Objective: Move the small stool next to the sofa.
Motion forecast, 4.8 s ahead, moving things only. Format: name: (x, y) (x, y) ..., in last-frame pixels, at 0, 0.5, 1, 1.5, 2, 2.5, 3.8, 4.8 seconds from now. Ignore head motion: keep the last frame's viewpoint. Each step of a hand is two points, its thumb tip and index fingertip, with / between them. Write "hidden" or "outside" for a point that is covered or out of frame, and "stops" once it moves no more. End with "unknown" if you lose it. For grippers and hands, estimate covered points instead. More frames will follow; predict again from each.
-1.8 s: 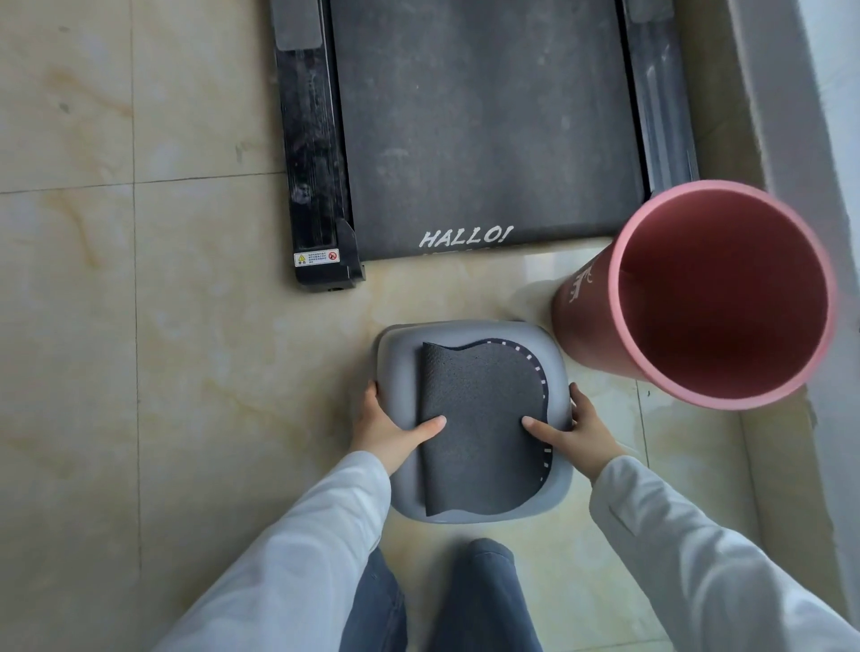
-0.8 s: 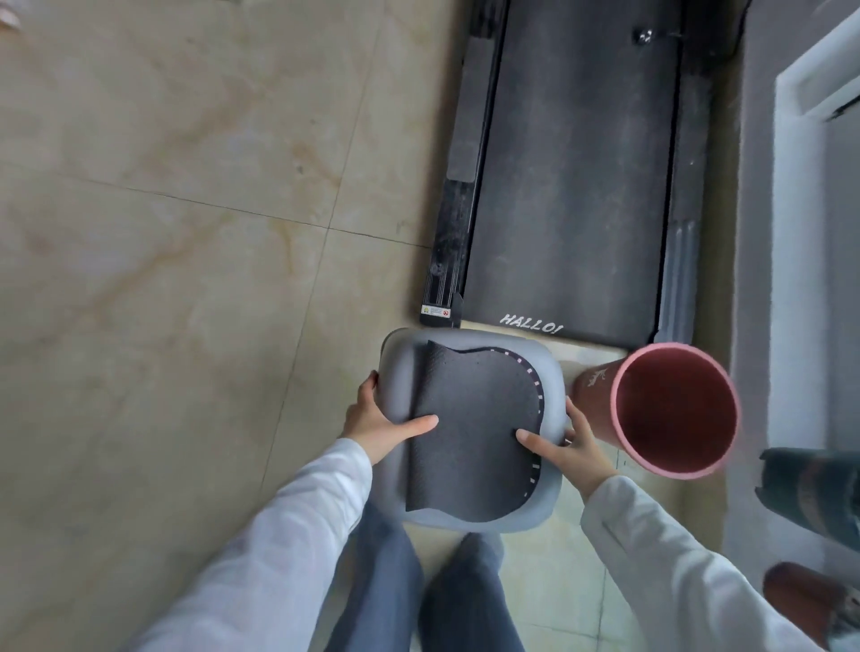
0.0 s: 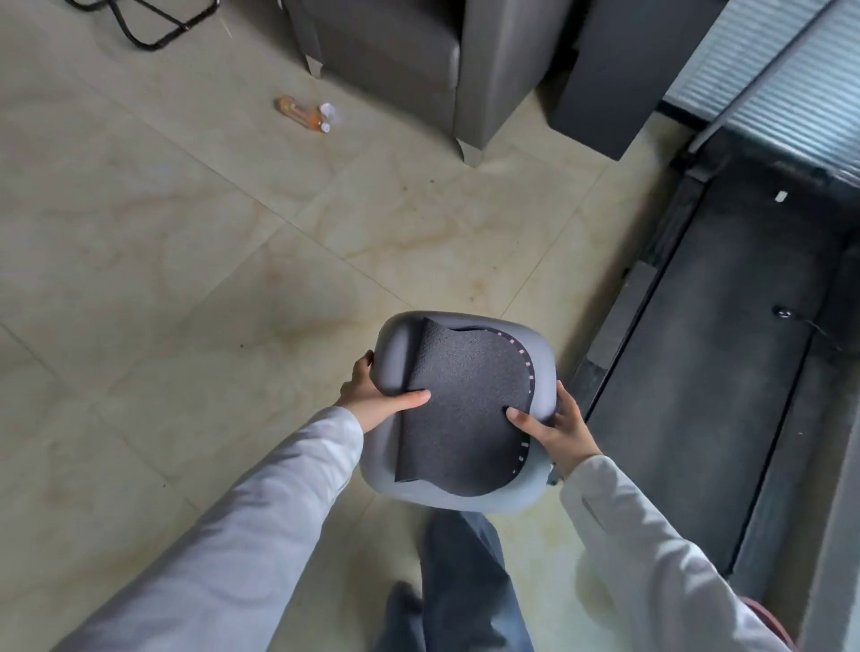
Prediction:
small gray plastic stool: (460, 411) (403, 262) (298, 142) (253, 53) outside outside (352, 141) (364, 154)
dark Hello Kitty cushion mat: (465, 407) (398, 228) (270, 87) outside outside outside (350, 117) (362, 132)
left hand: (430, 395)/(373, 349) (364, 217)/(314, 218) (236, 71)/(222, 103) outside/(180, 3) outside outside (354, 111)/(373, 109) (365, 124)/(384, 123)
right hand: (503, 411)/(533, 380) (430, 226)/(474, 222) (308, 90)/(372, 110) (268, 17)/(322, 29) outside outside (345, 137)/(360, 157) (356, 152)/(370, 175)

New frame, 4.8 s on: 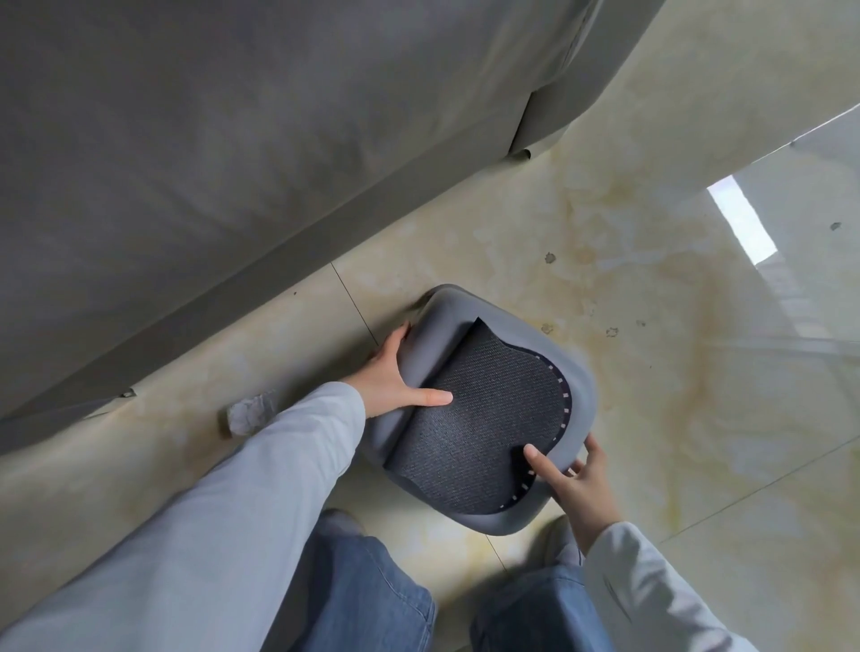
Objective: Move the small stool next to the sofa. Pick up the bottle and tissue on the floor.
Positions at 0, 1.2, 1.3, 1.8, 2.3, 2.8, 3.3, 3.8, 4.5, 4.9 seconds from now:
small gray plastic stool: (478, 409) (427, 433) (428, 431) (417, 424) stops
dark Hello Kitty cushion mat: (478, 419) (423, 446) (425, 444) (396, 424) stops
orange-labeled plastic bottle: (233, 496) (233, 496) (233, 496) (233, 496) (233, 496) (246, 488) (272, 474) (200, 575) outside hidden
crumpled white tissue: (250, 414) (250, 414) (250, 414) (250, 414) (250, 414) (250, 414) (263, 409) (228, 439) hidden hidden
left hand: (448, 397)/(406, 320) (368, 476)/(318, 441) (367, 476)/(320, 440) (357, 483)/(302, 448) (130, 598)/(117, 567) (219, 513)/(198, 471) (239, 510)/(226, 466) (166, 622)/(159, 592) unknown
right hand: (524, 453)/(566, 425) (461, 429)/(484, 358) (460, 426)/(484, 357) (443, 423)/(479, 341) (210, 481)/(242, 391) (233, 439)/(249, 390) (257, 417)/(268, 384) (212, 444)/(244, 418) unknown

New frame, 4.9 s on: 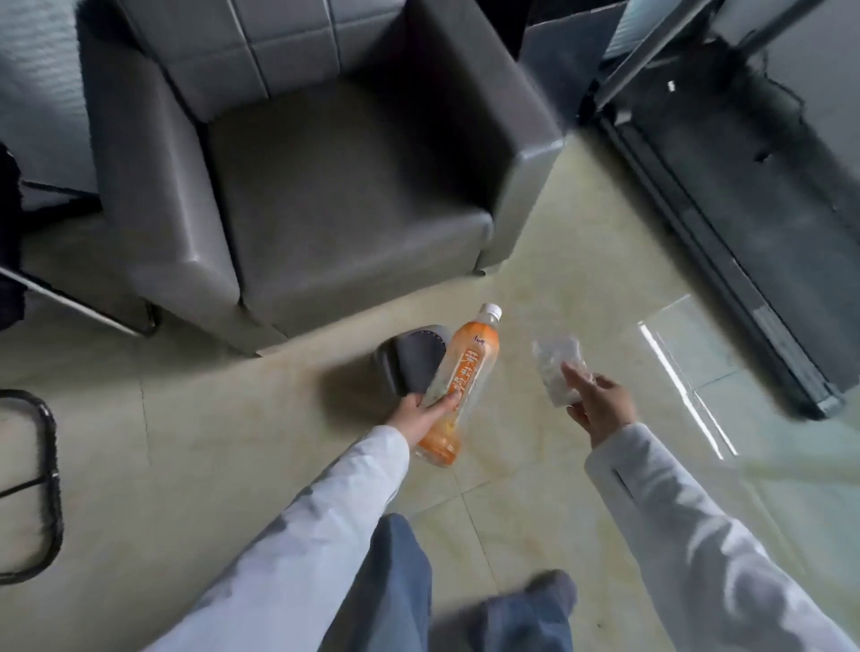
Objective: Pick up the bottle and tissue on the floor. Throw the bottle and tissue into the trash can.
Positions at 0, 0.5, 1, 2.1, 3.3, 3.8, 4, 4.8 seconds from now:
orange-labeled plastic bottle: (460, 384) (858, 473) outside outside outside outside outside outside
crumpled white tissue: (560, 368) outside outside outside outside outside outside hidden
left hand: (468, 389)/(444, 402) outside/(819, 488) outside outside outside outside outside outside
right hand: (560, 366)/(567, 381) outside outside outside outside outside outside outside

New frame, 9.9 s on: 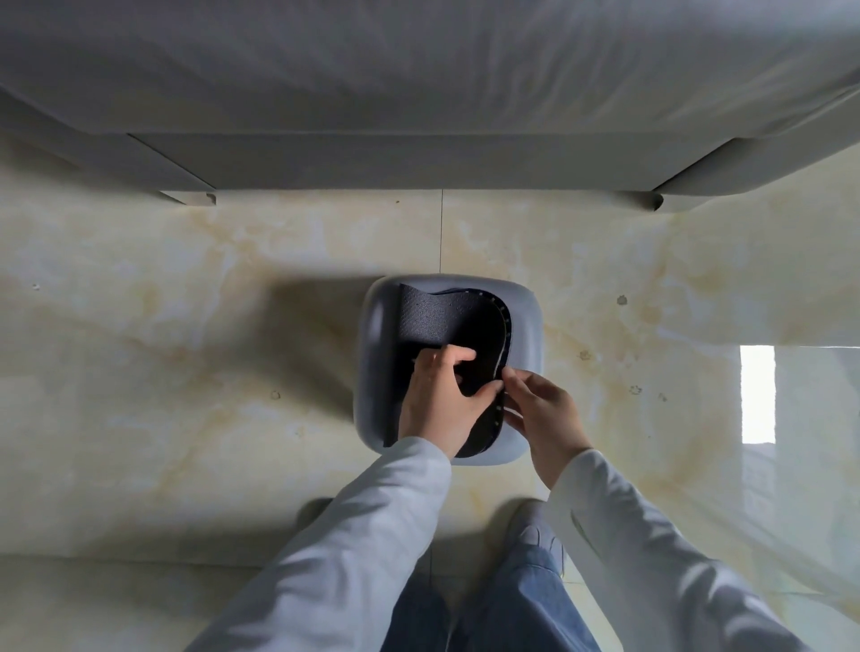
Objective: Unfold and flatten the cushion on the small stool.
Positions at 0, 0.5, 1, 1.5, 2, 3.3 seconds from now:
left hand: (499, 381)/(476, 354) (375, 358)/(376, 356) (324, 362)/(324, 355) (328, 365)/(327, 357) (437, 359)/(437, 314) (320, 372)/(288, 358)
right hand: (502, 369)/(493, 381) (558, 361)/(551, 371) (574, 366)/(567, 370) (579, 364)/(574, 363) (472, 357)/(489, 317) (554, 374)/(607, 345)

